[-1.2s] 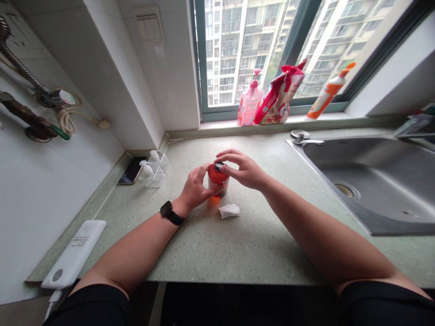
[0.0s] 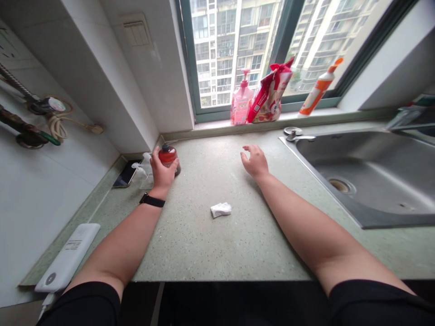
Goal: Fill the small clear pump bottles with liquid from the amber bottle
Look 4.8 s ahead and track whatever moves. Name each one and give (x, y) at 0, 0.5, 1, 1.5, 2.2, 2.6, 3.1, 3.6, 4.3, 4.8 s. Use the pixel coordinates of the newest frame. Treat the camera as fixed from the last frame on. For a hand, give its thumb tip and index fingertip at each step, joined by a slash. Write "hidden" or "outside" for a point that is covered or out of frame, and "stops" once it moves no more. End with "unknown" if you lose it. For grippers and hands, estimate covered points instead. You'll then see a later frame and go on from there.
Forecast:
amber bottle: (169, 159) (169, 160) (169, 160) (169, 160) (169, 160) (169, 160) (169, 160) (168, 159) (206, 166) (210, 172)
black bottle cap: (166, 148) (164, 148) (163, 148) (163, 148) (163, 148) (163, 148) (163, 148) (163, 149) (204, 152) (209, 158)
left hand: (177, 161)/(158, 148) (181, 165)/(166, 147) (210, 182)/(208, 184) (208, 179)/(195, 188) (206, 178)/(193, 187) (206, 178)/(194, 187) (201, 174)/(195, 187) (180, 159)/(153, 145) (215, 171)/(196, 152) (219, 179)/(205, 161)
right hand: (242, 154)/(240, 150) (241, 157)/(238, 154) (231, 172)/(230, 177) (230, 169)/(240, 180) (229, 170)/(239, 180) (231, 170)/(237, 181) (230, 171)/(236, 182) (230, 172)/(235, 183) (233, 166)/(231, 171) (203, 161)/(209, 161)

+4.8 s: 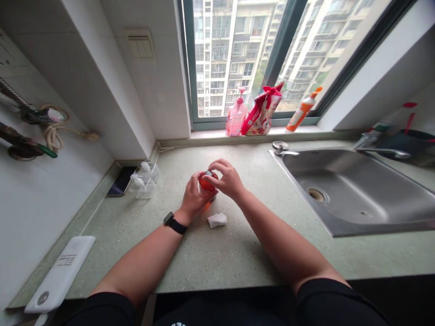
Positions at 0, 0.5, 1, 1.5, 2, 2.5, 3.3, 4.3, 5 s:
amber bottle: (208, 185) (209, 186) (212, 187) (212, 186) (212, 186) (211, 186) (211, 186) (234, 172) (229, 173)
black bottle cap: (208, 173) (209, 175) (212, 175) (212, 175) (213, 174) (211, 175) (250, 183) (254, 189) hidden
left hand: (216, 191)/(203, 174) (216, 191)/(204, 174) (218, 192)/(208, 174) (218, 192)/(208, 174) (218, 192)/(208, 174) (218, 192)/(207, 174) (219, 192)/(208, 174) (240, 175)/(228, 160) (188, 182)/(177, 170)
right hand: (203, 175)/(207, 175) (203, 178)/(205, 177) (213, 178)/(212, 174) (216, 176)/(214, 171) (215, 176)/(214, 172) (211, 177)/(205, 174) (247, 186)/(247, 182) (250, 194)/(249, 181) (236, 194)/(232, 189)

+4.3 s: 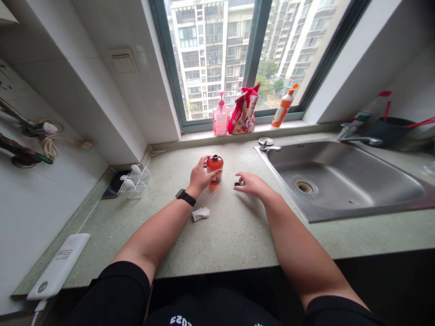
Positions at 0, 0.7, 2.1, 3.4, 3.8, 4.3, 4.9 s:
amber bottle: (215, 168) (206, 168) stops
small clear pump bottle: (135, 190) (135, 190) (185, 181) (183, 190) (182, 190) (183, 191) (186, 193)
white pump head: (127, 182) (127, 182) (185, 171) (192, 179) (191, 178) (192, 181) (195, 181)
left hand: (222, 170)/(211, 158) (171, 179)/(160, 169) (187, 186)/(174, 172) (193, 195)/(184, 179) (193, 194)/(183, 182) (193, 196)/(185, 182) (196, 199)/(188, 184)
right hand: (234, 189)/(234, 177) (219, 188)/(215, 185) (196, 219)/(194, 215) (192, 183)/(197, 177) (187, 184)/(195, 181) (187, 186)/(190, 181) (191, 189)/(194, 181)

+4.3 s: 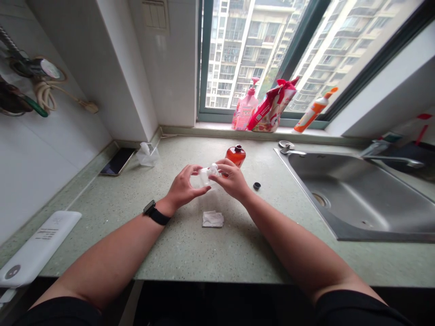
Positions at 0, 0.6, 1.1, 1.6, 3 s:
white pump head: (211, 171) (216, 173) (215, 171) (214, 171) (228, 168)
right hand: (207, 176)/(208, 172) (212, 181)/(213, 172) (215, 178)/(214, 172) (215, 179)/(214, 172) (222, 174)/(220, 163)

